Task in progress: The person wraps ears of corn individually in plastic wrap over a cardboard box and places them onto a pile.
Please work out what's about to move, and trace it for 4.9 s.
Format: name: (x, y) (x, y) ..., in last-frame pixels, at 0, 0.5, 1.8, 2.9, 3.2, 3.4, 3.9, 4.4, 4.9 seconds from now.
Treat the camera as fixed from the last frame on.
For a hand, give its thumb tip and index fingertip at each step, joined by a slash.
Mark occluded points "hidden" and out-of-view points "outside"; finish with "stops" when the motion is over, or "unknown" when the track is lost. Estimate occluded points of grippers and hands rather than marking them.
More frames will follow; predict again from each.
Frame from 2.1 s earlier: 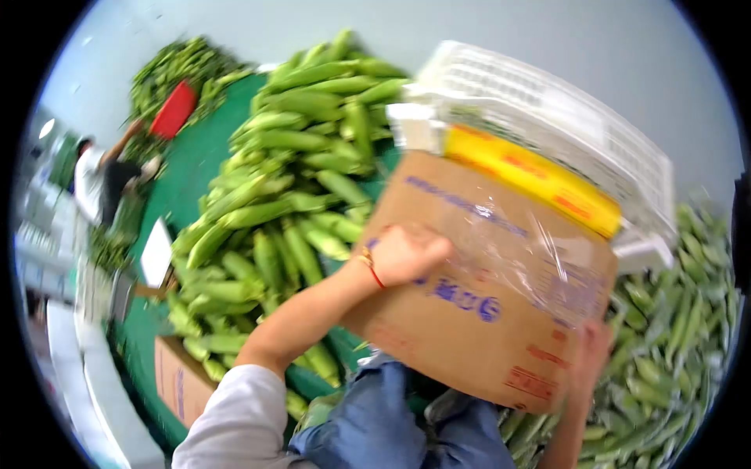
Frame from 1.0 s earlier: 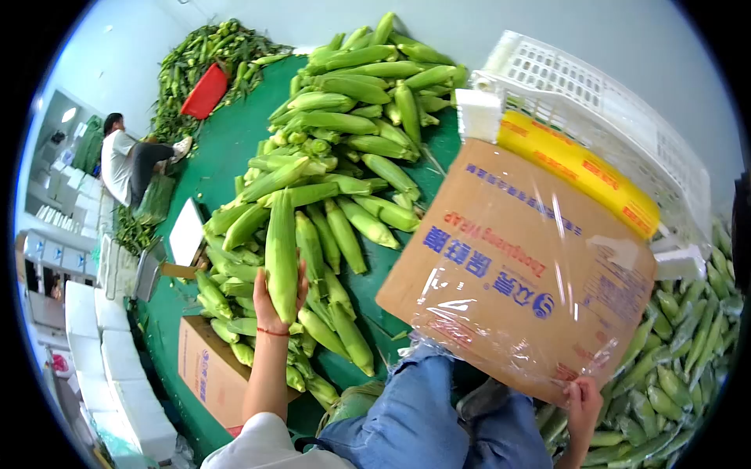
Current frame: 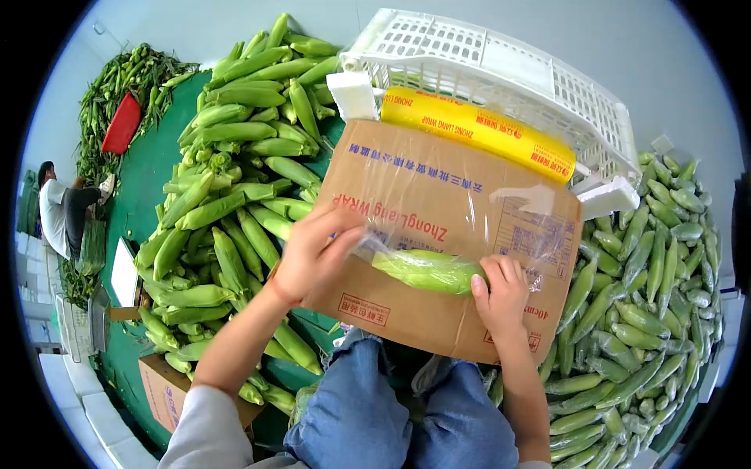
ear of corn in green husk: (429, 271) (438, 307) (453, 276) (653, 410) hidden hidden hidden hidden hidden
ear of corn in green husk: (226, 258) (226, 258) (226, 258) (226, 258) (226, 258) (226, 258) (226, 258) (244, 255) (474, 293)
left hand: (362, 239)/(364, 236) (430, 318)/(428, 259) (435, 203)/(436, 202) (437, 345)/(462, 322) (419, 222)/(426, 193) (396, 186)/(396, 182) (257, 259)/(233, 243) (239, 294)/(257, 251) (443, 311)/(473, 278)
right hand: (474, 277)/(484, 264) (463, 297)/(477, 287) (462, 331)/(456, 295) (655, 399)/(659, 398) (591, 282)/(592, 271) (527, 262)/(526, 258) (517, 342)/(515, 347) (509, 352)/(510, 351) (511, 317)/(520, 297)

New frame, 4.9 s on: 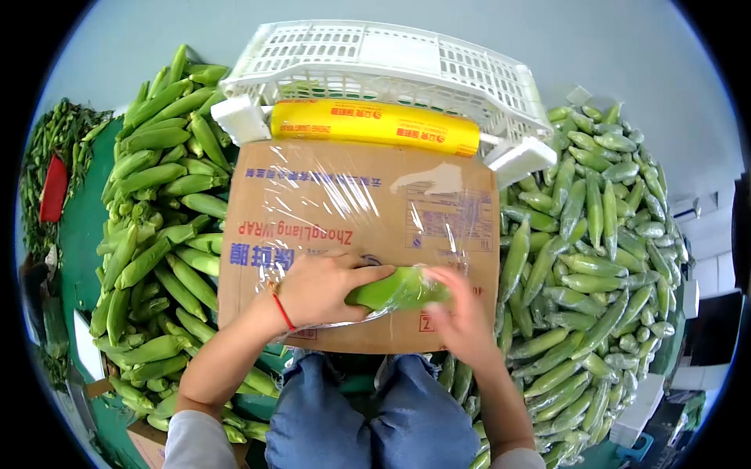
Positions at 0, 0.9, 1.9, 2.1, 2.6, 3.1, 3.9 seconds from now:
ear of corn in green husk: (385, 290) (371, 317) (339, 312) (380, 338) (378, 302) (436, 356) (632, 366)
left hand: (362, 313)/(382, 275) (362, 321)/(351, 267) (350, 212)/(351, 163) (357, 207)/(361, 163) (328, 208)/(332, 184) (321, 314)/(329, 303) (314, 296)/(309, 256)
right hand: (432, 304)/(437, 282) (379, 301)/(406, 287) (381, 341)/(377, 300) (414, 371)/(401, 330) (418, 291)/(358, 319) (565, 346)/(538, 336) (646, 369)/(642, 365)

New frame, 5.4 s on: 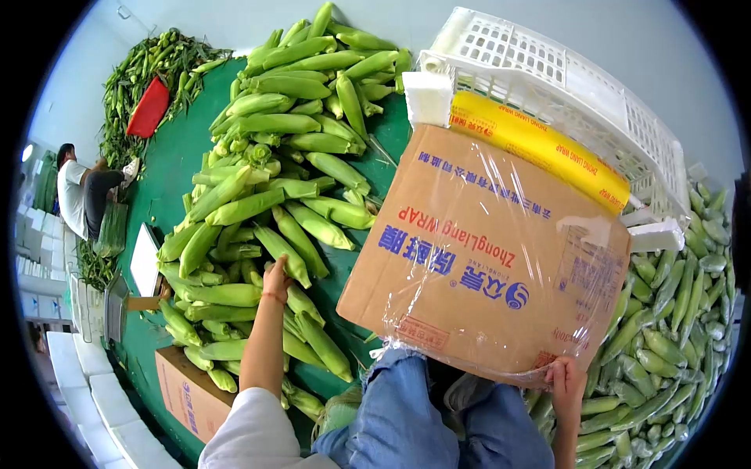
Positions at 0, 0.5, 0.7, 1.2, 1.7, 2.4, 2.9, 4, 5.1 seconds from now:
ear of corn in green husk: (282, 256) (536, 334) (533, 327) (511, 296) (521, 310) (498, 378) (529, 305) (639, 460) hidden
left hand: (283, 257)/(285, 260) (482, 346)/(519, 319) (498, 337)/(527, 302) (497, 227)/(491, 225) (521, 286)/(533, 226) (553, 235)/(556, 192) (526, 249)/(521, 228) (526, 361)/(561, 338) (368, 353)/(364, 345)
right hand: (558, 363)/(552, 370) (556, 386)/(555, 383) (574, 366)/(581, 348) (544, 304)/(550, 298) (534, 324)/(554, 294) (518, 400)/(515, 362) (527, 364)/(522, 332) (644, 460)/(642, 454) (560, 372)/(557, 374)

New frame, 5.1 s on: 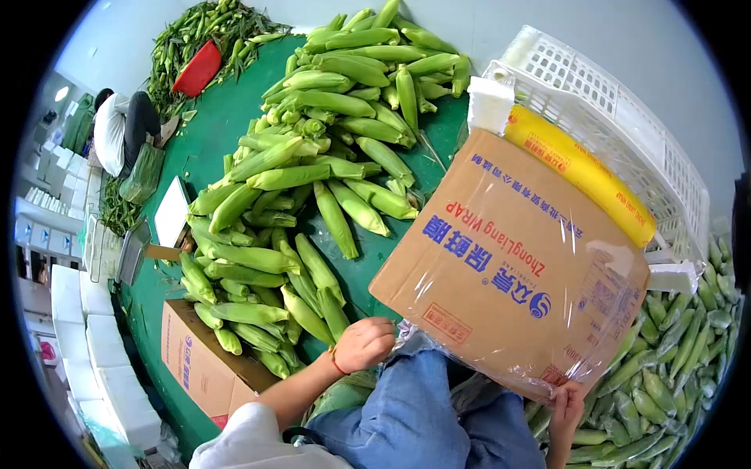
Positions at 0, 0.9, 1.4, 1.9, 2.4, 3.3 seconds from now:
ear of corn in green husk: (334, 319) (558, 344) (545, 308) (528, 350) (540, 293) (573, 332)
left hand: (389, 336)/(387, 327) (500, 348)/(545, 333) (452, 315)/(461, 301) (512, 358)/(536, 312) (545, 244)/(564, 206) (584, 216)/(582, 231)
right hand: (563, 390)/(560, 391) (556, 396)/(558, 394) (557, 320)/(574, 307) (547, 334)/(553, 339) (534, 325)/(558, 289) (560, 410)/(599, 360)

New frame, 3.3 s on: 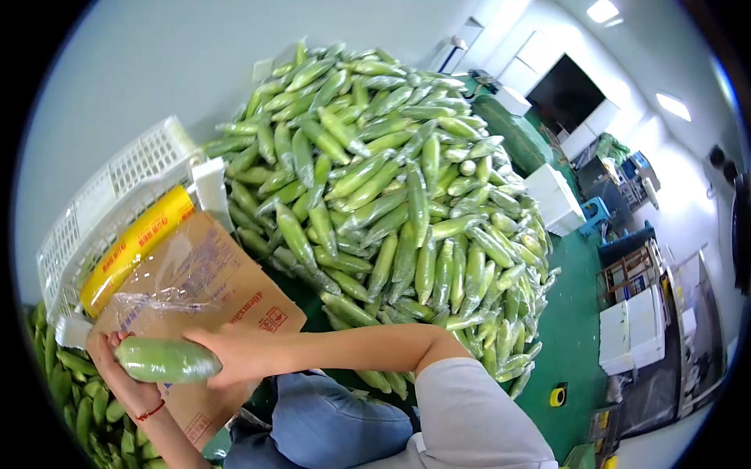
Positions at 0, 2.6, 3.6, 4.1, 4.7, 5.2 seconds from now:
ear of corn in green husk: (168, 360) (505, 239) hidden hidden hidden hidden
left hand: (99, 336)/(109, 338) (167, 363)/(155, 358) (248, 432)/(251, 427) outside (133, 384)/(117, 372) (107, 324)/(98, 318)
right hand: (214, 388)/(183, 344) (495, 262)/(495, 258) (389, 417)/(389, 416) (390, 408)/(387, 402) (205, 296)/(200, 278) (170, 242)/(178, 235)

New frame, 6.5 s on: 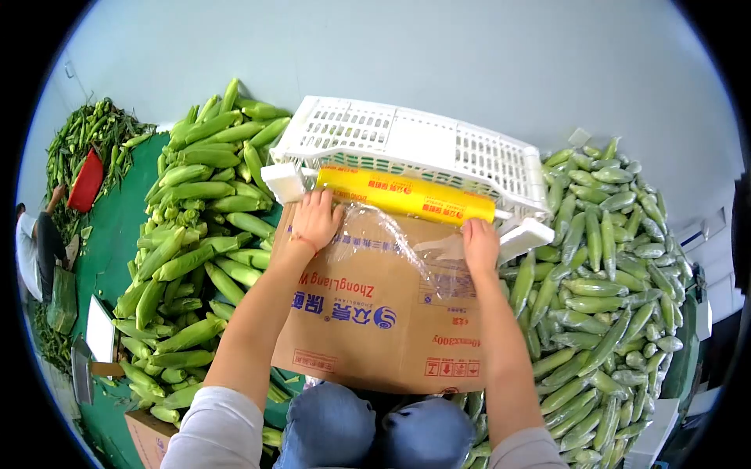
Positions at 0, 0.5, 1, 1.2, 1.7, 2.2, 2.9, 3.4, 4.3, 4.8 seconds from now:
ear of corn in green husk: (182, 362) (182, 362) (182, 362) (182, 362) (182, 362) (182, 362) (182, 362) (182, 362) (191, 396) (148, 408)
yellow roll of plastic wrap: (406, 195) (406, 195) (394, 203) (392, 202) (399, 202) (398, 219) (399, 208) stops
left hand: (337, 208)/(328, 196) (337, 247)/(337, 241) (300, 330)/(294, 327) (302, 332)/(298, 324) (301, 328)/(301, 325) (286, 384)/(283, 381) (388, 230)/(379, 218) (349, 361)/(348, 325) (193, 384)/(201, 396) (149, 413)/(153, 399)
right hand: (465, 226)/(470, 226) (450, 285)/(452, 283) (467, 362)/(476, 346) (441, 336)/(454, 311) (439, 314)/(441, 311) (454, 381)/(454, 379) (455, 378)/(453, 379) (451, 394)/(448, 395) (447, 386)/(447, 385) (454, 374)/(453, 373)

